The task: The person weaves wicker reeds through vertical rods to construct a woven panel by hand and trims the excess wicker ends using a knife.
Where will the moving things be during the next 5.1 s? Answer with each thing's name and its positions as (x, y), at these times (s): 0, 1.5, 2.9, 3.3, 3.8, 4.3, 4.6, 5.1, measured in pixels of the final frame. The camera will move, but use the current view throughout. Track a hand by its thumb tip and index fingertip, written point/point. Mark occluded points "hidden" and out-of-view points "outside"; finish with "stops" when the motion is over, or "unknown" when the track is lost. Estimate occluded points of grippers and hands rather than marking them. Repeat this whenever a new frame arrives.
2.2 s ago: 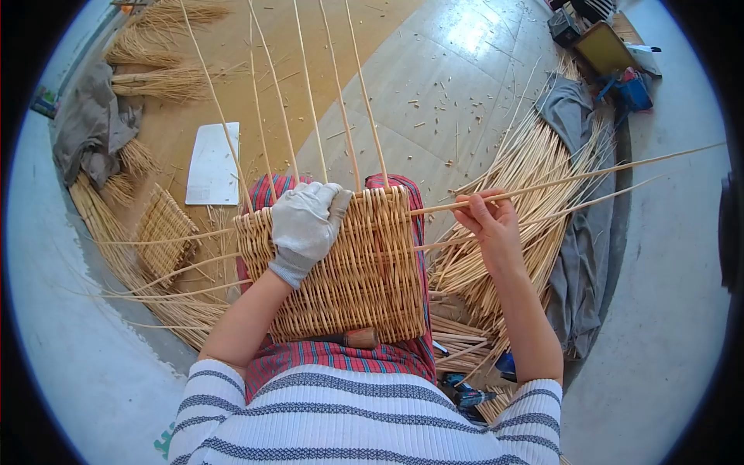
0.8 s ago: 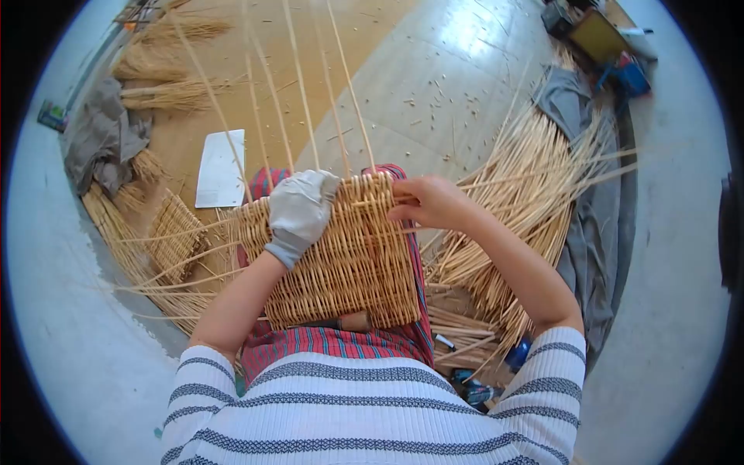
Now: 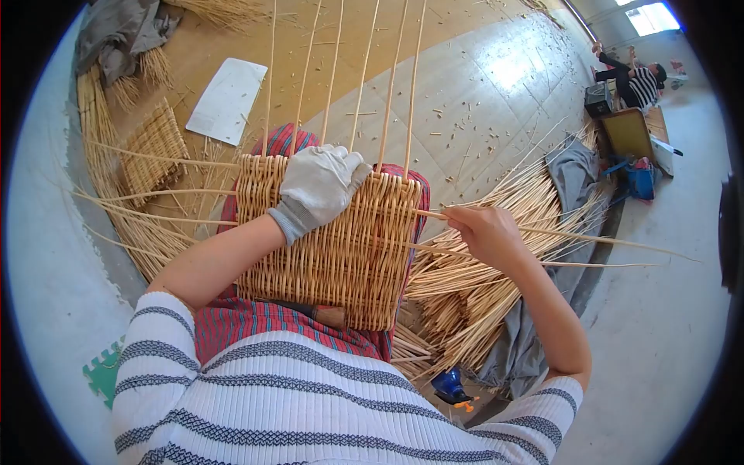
woven wicker panel: (328, 242) (349, 252) (336, 233) (348, 245) (360, 240) (354, 236) (346, 238) (335, 239)
long wicker reed: (546, 231) (521, 209) (523, 214) (522, 218) (537, 220) (544, 220) (533, 222) (530, 222)
long wicker reed: hidden (515, 271) (507, 256) (497, 269) (515, 268) (522, 269) (523, 281) (526, 277)
long wicker reed: hidden hidden hidden hidden (494, 262) (520, 262) (515, 311) (520, 319)
left hand: (365, 168)/(349, 169) (349, 161)/(338, 159) (371, 248)/(380, 188) (372, 252)/(387, 203) (367, 242)/(377, 209) stops
right hand: (456, 225)/(445, 216) (444, 286)/(443, 292) (448, 256)/(446, 256) (424, 259)/(424, 259) (424, 276)/(427, 276) (439, 262)/(436, 263) (455, 300)/(456, 301) (429, 296)/(431, 298)

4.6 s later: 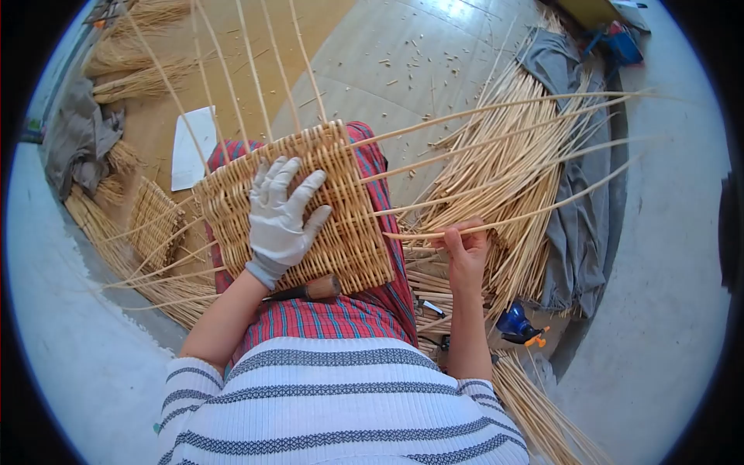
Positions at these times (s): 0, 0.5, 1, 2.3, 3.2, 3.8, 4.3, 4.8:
woven wicker panel: (296, 212) (289, 217) hidden (289, 212) (304, 205) (290, 201) (287, 206) (282, 199)
long wicker reed: (488, 107) (481, 107) hidden (469, 116) (490, 82) (532, 81) (540, 83) (502, 79)
long wicker reed: (511, 177) (509, 171) hidden (494, 182) (498, 141) (536, 140) (548, 139) (519, 138)
long wicker reed: (523, 216) (530, 223) (547, 214) (507, 260) (559, 187) (570, 187) (588, 198) (540, 195)
long wicker reed: hidden hidden hidden hidden (512, 170) (520, 170) (556, 188) (548, 206)
right hand: (448, 230)/(452, 229) (415, 236)/(420, 236) (435, 226)/(442, 223) (383, 243)/(395, 246) (441, 221)/(441, 216) (444, 211)/(451, 212) (466, 223)/(467, 219) (457, 222)/(458, 217)

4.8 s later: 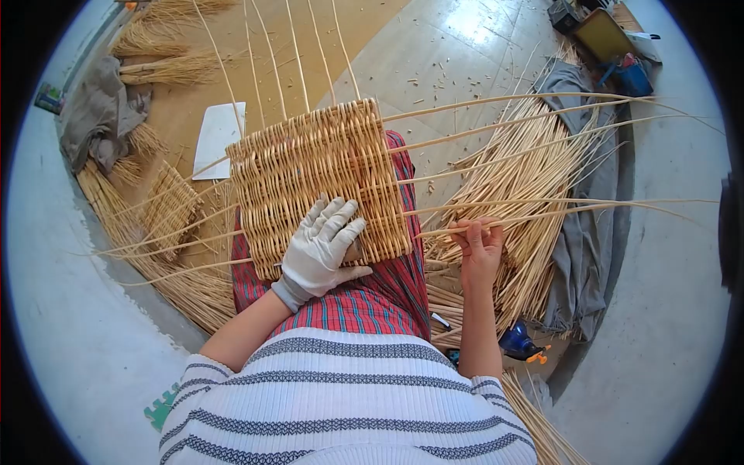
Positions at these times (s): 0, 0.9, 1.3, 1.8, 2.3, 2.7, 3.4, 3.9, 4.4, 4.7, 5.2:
woven wicker panel: (320, 186) (320, 182) (321, 181) (316, 185) (327, 192) (369, 176) (315, 209) (308, 190) (312, 188) (315, 178) (319, 170)
wooden-handled knife: (352, 252) (352, 252) (352, 252) (352, 252) (368, 341) (475, 281) (442, 269) (417, 248) (403, 234) (417, 225) (412, 186)
long wicker reed: (523, 98) (506, 105) (503, 110) (518, 111) (542, 126) (548, 133) (351, 48) (353, 58) (356, 56) (351, 62) (350, 66)
long wicker reed: (535, 149) (522, 163) (515, 175) (523, 167) (559, 171) (561, 171) (398, 60) (405, 66) (407, 68) (406, 76) (408, 75)
long wicker reed: (552, 200) (542, 208) (529, 217) (546, 218) (575, 219) (574, 190) (436, 67) (454, 66) (459, 67) (457, 71) (451, 75)
long wicker reed: (558, 213) (528, 216) (520, 218) (510, 265) (545, 244) (571, 217) (474, 94) (472, 93) (472, 89) stops
left hand: (366, 270)/(360, 219) (368, 267)/(362, 221) (365, 268)/(360, 226) (365, 273)/(363, 223) (393, 270)/(426, 239) (468, 218)/(463, 196) (390, 165)/(393, 160) (390, 157)/(396, 147) (394, 169)/(406, 147) (397, 177)/(416, 146) (398, 178)/(413, 149)
right hand: (477, 224)/(477, 220) (453, 239)/(447, 229) (420, 252)/(411, 248) (391, 258)/(414, 243) (372, 334)/(366, 314) (464, 273)/(455, 276) (431, 287)/(439, 278) (419, 274)/(415, 244) (408, 272)/(409, 241) (421, 262)/(415, 232) (431, 234)/(417, 220)

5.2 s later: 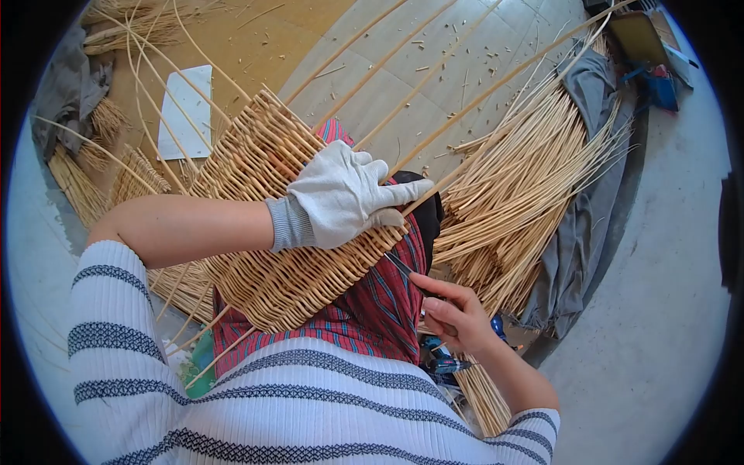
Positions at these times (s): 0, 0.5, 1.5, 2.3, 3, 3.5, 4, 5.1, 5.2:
woven wicker panel: (293, 209) (293, 214) (315, 247) (316, 247) (295, 251) (302, 265) (299, 237) (304, 226) (301, 229)
wooden-handled knife: (416, 281) (419, 281) (434, 262) (432, 265) (432, 251) (438, 269) (434, 273) (432, 267) (432, 264)
long wicker reed: (343, 49) (339, 50) (411, 0) outside outside outside outside (347, 41) (344, 43)
long wicker reed: (430, 72) (427, 77) hidden (476, 28) hidden hidden (469, 36) (430, 66) (431, 67)
long wicker reed: (494, 88) (496, 87) (484, 69) (514, 51) (513, 34) (554, 47) (535, 62) (501, 84) (506, 84)
long wicker reed: (511, 114) (513, 120) (501, 112) (529, 99) (528, 87) (554, 110) (543, 120) (520, 124) (524, 132)
long wicker reed: hidden hidden hidden hidden (559, 215) (583, 291) (566, 350) (541, 347) (536, 333)
long wicker reed: hidden hidden hidden hidden (556, 210) (578, 288) (591, 138) (518, 100) (531, 99)
left hand: (397, 228)/(421, 182) (397, 233)/(431, 183) (414, 170)/(415, 152) (418, 177)/(421, 158) (406, 171)/(406, 152) (421, 200)/(436, 155) (388, 180)/(403, 170) (424, 191)/(425, 180) (423, 194)/(423, 180)
right hand: (427, 304)/(413, 278) (420, 295)/(408, 271) (419, 267)/(415, 262) (470, 243)/(467, 251) (485, 255)/(480, 258) (533, 294)/(535, 288) (465, 280)/(478, 280) (447, 269)/(421, 245) (438, 270)/(417, 243)

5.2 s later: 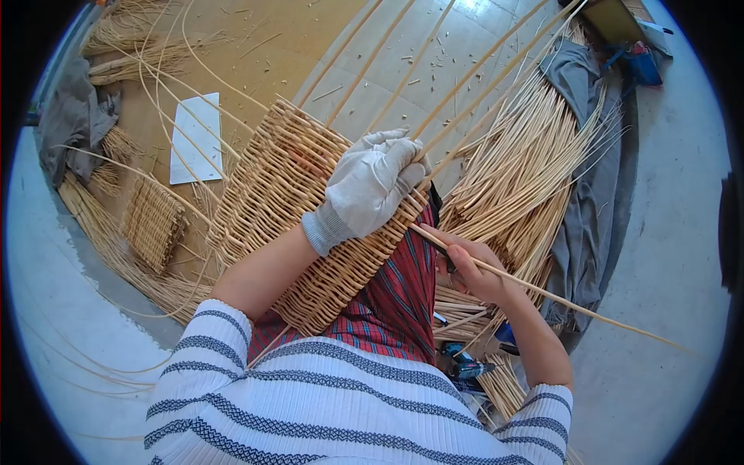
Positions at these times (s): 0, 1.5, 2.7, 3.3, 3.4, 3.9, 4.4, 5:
woven wicker panel: (314, 216) (316, 222) (346, 224) (351, 219) (348, 220) (345, 212) (332, 217) (318, 221)
wooden-handled knife: (442, 251) (434, 298) (447, 285) (456, 270) (455, 271) (453, 269) (449, 271) (443, 270)
long wicker reed: (339, 52) (330, 70) (400, 34) (397, 28) (385, 35) (358, 57) (349, 55) (339, 53)
long wicker reed: (413, 64) (407, 84) (432, 70) (423, 73) (421, 73) (413, 76) (415, 66) (419, 55)
long wicker reed: (477, 67) (463, 83) (465, 83) (461, 68) (454, 71) (451, 80) (463, 65) (478, 47)
long wicker reed: (500, 105) (483, 114) (482, 120) (484, 101) (479, 104) (471, 117) (475, 108) (496, 96)
long wicker reed: (552, 298) (524, 306) (557, 315) (566, 297) (567, 295) (545, 282) (552, 291) (544, 306)
long wicker reed: (500, 76) (515, 96) (474, 96) (468, 66) (460, 68) (454, 85) (463, 74) (494, 54)
long wicker reed: hidden hidden hidden hidden hidden (525, 181) (542, 196) (545, 343)
left hand: (421, 173)/(420, 162) (417, 173)/(413, 159) (416, 157)/(421, 153) (423, 130)/(420, 128) (423, 130)/(419, 127) (422, 135)/(417, 131) stops
right hand: (447, 249)/(424, 228) (441, 321)/(424, 293) (461, 249)/(455, 247) (476, 229)/(481, 235) (480, 235)/(488, 236) (460, 222)/(471, 231) (484, 227)/(480, 232) (480, 294)/(495, 297)

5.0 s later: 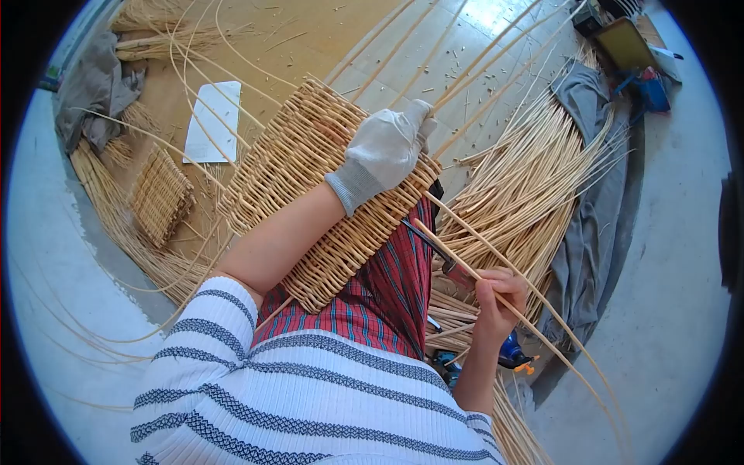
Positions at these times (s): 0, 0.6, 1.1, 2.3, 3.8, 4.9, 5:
woven wicker panel: (325, 195) (323, 189) (315, 187) (322, 190) (339, 190) (334, 186) (335, 183)
wooden-handled knife: (442, 255) (434, 248) (458, 245) (423, 285) (432, 263) stops
long wicker reed: (363, 44) (362, 42) (381, 3) (357, 47) hidden (378, 38) (376, 33)
long wicker reed: (432, 52) (430, 51) (431, 27) (428, 49) hidden hidden (434, 47)
long wicker reed: (486, 49) (488, 42) (481, 35) (481, 39) (459, 63) (479, 50) (481, 42)
long wicker reed: (500, 93) (498, 89) hidden (495, 84) (475, 98) (493, 91) (494, 81)
long wicker reed: (541, 296) (519, 275) (504, 259) (537, 286) (571, 283) (556, 273) (562, 274)
long wicker reed: (500, 56) (506, 59) (488, 31) (502, 50) (464, 62) (502, 53) (504, 47)
long wicker reed: (541, 335) (516, 307) (495, 284) (519, 307) (556, 306) (548, 297) (550, 295)
long wicker reed: hidden hidden hidden hidden hidden (518, 339) (532, 320)
left hand: (430, 124)/(422, 121) (434, 134)/(426, 126) (429, 138)/(425, 128) (434, 127)/(425, 115) (435, 99)/(428, 96) (436, 106)/(430, 98) (438, 105)/(430, 98)
right hand: (477, 281)/(492, 286) (442, 250)/(426, 229) (458, 247)/(463, 240) (421, 308)/(415, 274) (450, 251)/(447, 245) (447, 294)/(463, 298) (465, 279)/(481, 278)

